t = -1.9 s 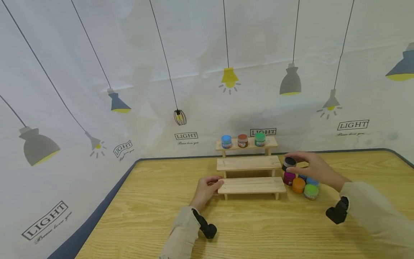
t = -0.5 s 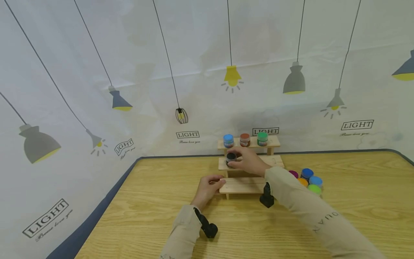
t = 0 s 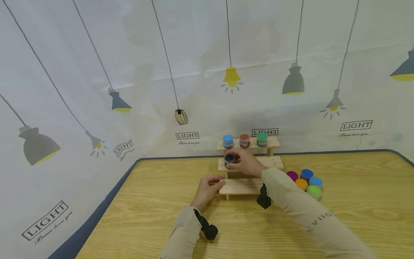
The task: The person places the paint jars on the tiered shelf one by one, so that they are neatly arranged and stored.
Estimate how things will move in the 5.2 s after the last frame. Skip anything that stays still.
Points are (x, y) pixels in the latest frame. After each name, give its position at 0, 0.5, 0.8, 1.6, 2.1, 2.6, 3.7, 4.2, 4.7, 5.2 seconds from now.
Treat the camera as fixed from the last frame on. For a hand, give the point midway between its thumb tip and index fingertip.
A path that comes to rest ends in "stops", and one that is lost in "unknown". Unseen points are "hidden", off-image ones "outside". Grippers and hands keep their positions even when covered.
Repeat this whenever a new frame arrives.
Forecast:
right hand: (225, 159) (224, 159) (224, 160) (230, 157) (242, 156) (271, 159) (310, 173) (308, 176) stops

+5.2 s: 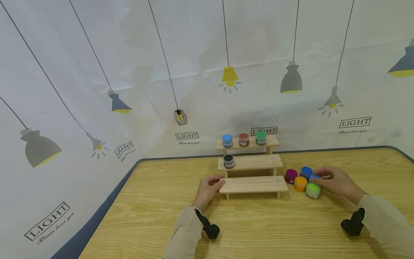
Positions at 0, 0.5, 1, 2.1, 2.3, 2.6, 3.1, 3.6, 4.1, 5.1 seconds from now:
light blue paint jar: (314, 180) (323, 184) (325, 185) (321, 174) (311, 173) (296, 171) (268, 168) (250, 162) (247, 159) (246, 160)
right hand: (307, 174) (315, 176) (315, 179) (313, 169) (304, 168) (289, 166) (263, 163) (246, 159) (244, 155) (242, 158)

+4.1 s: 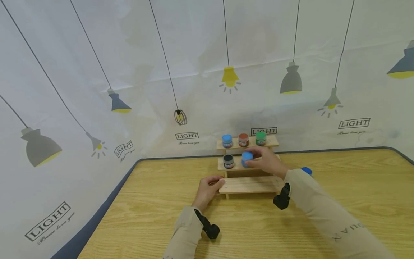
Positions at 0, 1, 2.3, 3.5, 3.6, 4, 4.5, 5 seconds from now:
right hand: (243, 155) (241, 158) (254, 157) (304, 178) (303, 180) (302, 185) stops

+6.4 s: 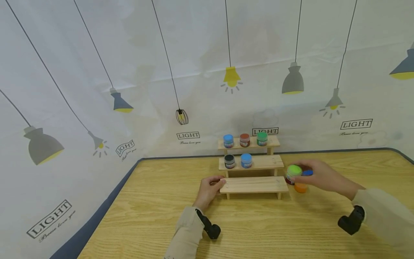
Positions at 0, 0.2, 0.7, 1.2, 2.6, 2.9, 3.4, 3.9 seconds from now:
lime green paint jar: (294, 173) (285, 169) (272, 163) (266, 159) stops
right hand: (286, 169) (278, 166) (265, 160) (260, 157) (263, 154) (270, 149) (291, 154) (306, 159)

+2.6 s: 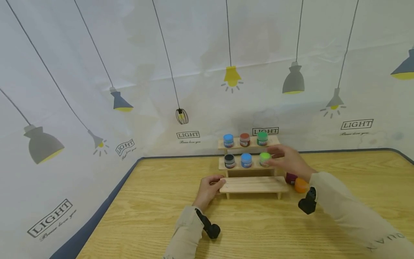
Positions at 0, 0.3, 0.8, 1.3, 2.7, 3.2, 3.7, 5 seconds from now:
dark blue paint jar: (307, 175) (307, 175) (307, 175) (307, 175) (307, 174) (309, 171) (310, 169) (276, 183)
right hand: (263, 153) (271, 149) (291, 155) (306, 159) (300, 170) (301, 167) (301, 164) (270, 179)

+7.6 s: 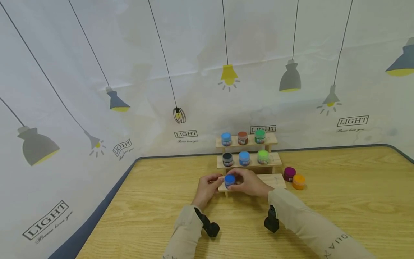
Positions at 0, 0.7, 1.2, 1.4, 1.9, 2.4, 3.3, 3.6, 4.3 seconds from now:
right hand: (226, 179) (228, 178) (238, 176) (246, 177) (276, 171) (294, 168) (291, 178) stops

